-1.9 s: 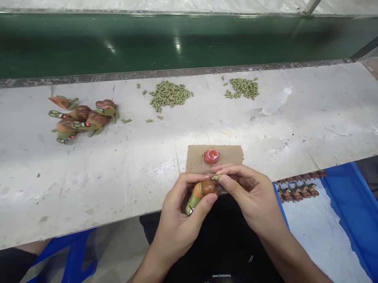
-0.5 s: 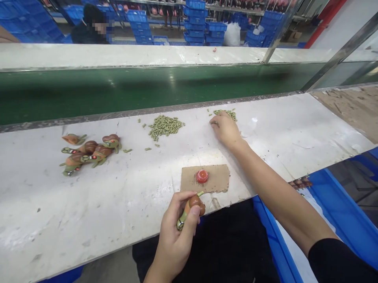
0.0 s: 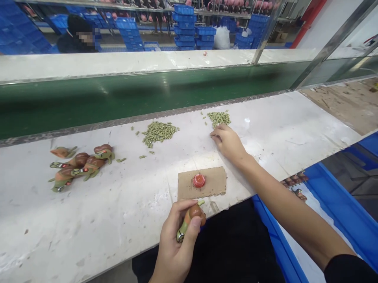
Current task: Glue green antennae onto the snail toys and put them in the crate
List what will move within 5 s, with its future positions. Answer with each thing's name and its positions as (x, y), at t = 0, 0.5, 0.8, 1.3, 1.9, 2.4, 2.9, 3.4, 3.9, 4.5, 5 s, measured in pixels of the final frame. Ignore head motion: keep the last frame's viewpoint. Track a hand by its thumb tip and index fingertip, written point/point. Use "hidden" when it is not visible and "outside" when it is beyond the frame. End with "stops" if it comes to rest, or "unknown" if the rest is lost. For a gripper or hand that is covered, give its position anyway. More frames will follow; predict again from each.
brown and green snail toy: (191, 219) (183, 218) (182, 216) (196, 217) (187, 215) (193, 210) (193, 209) (179, 216) (198, 216) (202, 215) (204, 222)
small green antenna piece: (201, 204) (188, 197) (184, 195) (197, 196) (187, 194) (193, 192) (195, 192) (177, 194) (196, 202) (200, 203) (204, 211)
small green antenna piece: (211, 136) (215, 140) (216, 142) (213, 209) (206, 184) (200, 176) (199, 179) (210, 185) (212, 198) (212, 200) (211, 207)
left hand: (194, 210)/(195, 206) (195, 213)/(188, 203) (193, 209)/(188, 204) (209, 207)/(203, 205) (198, 205)/(192, 203) (197, 205)/(197, 204) (197, 205)/(196, 204) (194, 211)/(186, 207) (209, 214)/(210, 205) (211, 215)/(212, 205) (214, 221)/(213, 209)
right hand: (216, 136)/(210, 138) (218, 141)/(214, 143) (218, 142)/(216, 145) (217, 215)/(216, 218) (207, 186)/(203, 189) (204, 175)/(200, 182) (204, 177)/(199, 185) (209, 183)/(208, 186) (212, 194)/(211, 195) (213, 197)/(212, 198) (214, 203)/(208, 206)

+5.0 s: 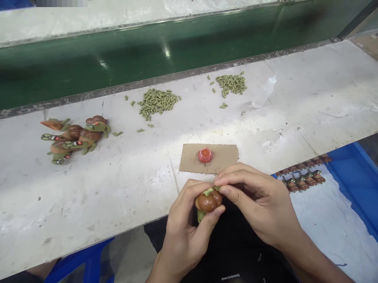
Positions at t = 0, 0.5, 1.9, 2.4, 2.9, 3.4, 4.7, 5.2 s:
brown and green snail toy: (207, 204) (234, 222) (329, 171) hidden hidden hidden hidden hidden
brown and green snail toy: (97, 123) (97, 123) (97, 123) (97, 123) (97, 123) hidden (207, 206) (214, 204)
small green antenna piece: (207, 192) (233, 212) hidden hidden hidden hidden hidden hidden
small green antenna piece: (217, 189) (242, 210) hidden hidden hidden hidden hidden hidden
small green antenna piece: hidden hidden hidden hidden hidden hidden (205, 149) (238, 148)
left hand: (219, 203)/(219, 190) (246, 230)/(247, 212) unknown
right hand: (220, 184)/(213, 188) (248, 208)/(244, 207) (326, 163)/(328, 169) unknown

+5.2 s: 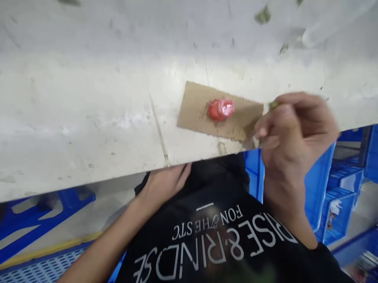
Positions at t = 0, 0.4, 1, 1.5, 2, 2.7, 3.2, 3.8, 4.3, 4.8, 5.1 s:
brown and green snail toy: (209, 170) (209, 167) (209, 163) (226, 214) (188, 149) (184, 138) (184, 125) (215, 120) (220, 124) (227, 133) (207, 128)
small green antenna piece: (273, 105) (277, 111) (283, 122) (272, 110) (234, 97) (214, 99) (224, 97) (257, 84) (253, 95) (270, 93) (226, 97)
left hand: (187, 163)/(195, 161) (206, 143)/(214, 143) (223, 172)/(213, 163) (256, 223)/(241, 200) (182, 154)/(207, 133) (200, 139)/(185, 120) (199, 126)/(191, 109) (235, 112)/(234, 99) (232, 125)/(242, 103) (240, 125)/(254, 104) (209, 97)/(211, 113)
right hand: (252, 115)/(250, 107) (307, 120)/(288, 99) (288, 121)/(287, 121) (275, 111)/(275, 108) (241, 100)/(230, 101) (227, 101)/(214, 103) (236, 100)/(223, 100) (257, 85)/(264, 74) (252, 95)/(256, 89) unknown

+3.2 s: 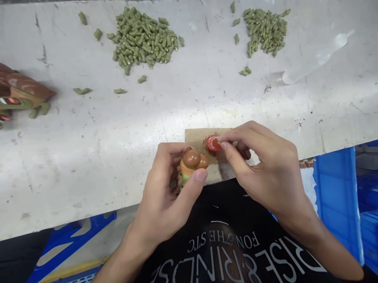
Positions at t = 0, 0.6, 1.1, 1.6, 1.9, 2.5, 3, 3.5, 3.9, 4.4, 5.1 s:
brown and green snail toy: (192, 167) (211, 168) (216, 167) (219, 179) (207, 172) (188, 164) (198, 162) (179, 166) (191, 169) (181, 169) (214, 164)
small green antenna piece: (219, 142) (234, 146) (234, 149) (237, 159) (218, 148) (192, 134) (203, 135) (182, 141) (195, 146) (188, 142) (216, 141)
small green antenna piece: hidden (248, 68) (248, 68) (248, 68) (248, 68) (244, 101) (235, 152) (228, 137) (218, 138) (223, 141) (244, 144)
left hand: (202, 166)/(196, 156) (222, 164)/(223, 152) (224, 167)/(229, 153) (226, 172)/(234, 158) (205, 157)/(210, 158) (216, 153)/(197, 152) (222, 151)/(208, 149) (197, 157)/(185, 152) (199, 166)/(195, 159) (200, 162)/(192, 157) (229, 165)/(233, 148)
right hand: (229, 142)/(218, 146) (236, 143)/(236, 143) (235, 147)/(235, 147) (239, 160)/(233, 158) (258, 70)/(249, 59) (242, 100)/(236, 106) (231, 157)/(231, 152) (231, 139)/(225, 142) (226, 140)/(218, 143) (228, 139)/(222, 141) (238, 141)/(244, 141)

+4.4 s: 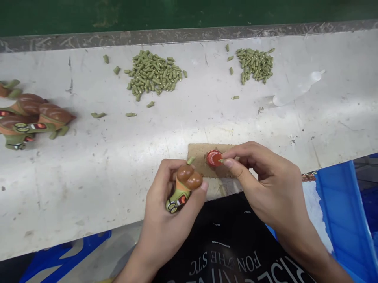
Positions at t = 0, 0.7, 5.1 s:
brown and green snail toy: (184, 186) (214, 183) hidden
brown and green snail toy: (52, 119) (52, 119) (98, 153)
small green antenna piece: (190, 160) (215, 161) hidden
small green antenna piece: (222, 160) (239, 166) hidden
left hand: (201, 179)/(194, 175) (227, 183)/(231, 169) (86, 152)/(86, 144)
right hand: (227, 158)/(221, 160) (235, 162)/(239, 163) unknown

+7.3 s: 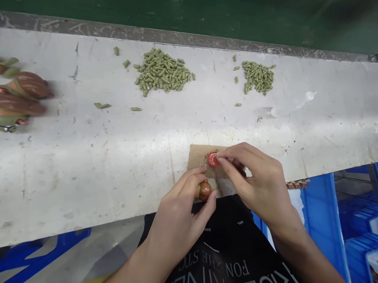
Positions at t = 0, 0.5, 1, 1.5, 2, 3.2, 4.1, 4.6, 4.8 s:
brown and green snail toy: (201, 191) (200, 189) (212, 193) (214, 191) (214, 194) (201, 183) (197, 188) (196, 183) (193, 189)
small green antenna piece: (217, 157) (221, 161) (232, 174) (228, 176) (227, 180) (208, 160) (201, 168) (200, 165) (198, 169)
small green antenna piece: (238, 105) (238, 105) (238, 105) (238, 105) (238, 105) (237, 180) (224, 159) (219, 162) (229, 163)
left hand: (210, 188)/(211, 186) (212, 187)/(211, 183) (221, 192)/(227, 180) (225, 191)/(228, 180) (223, 194)/(230, 183) (222, 176)/(214, 169) (205, 185)/(204, 179) (205, 180)/(203, 175) (208, 184)/(203, 176)
right hand: (224, 160)/(216, 162) (227, 163)/(220, 165) (233, 172)/(234, 172) (227, 175)/(231, 174) (225, 179)/(225, 180) (240, 178)/(236, 181) (229, 164)/(219, 166) (227, 165)/(216, 166) (233, 164)/(226, 166)

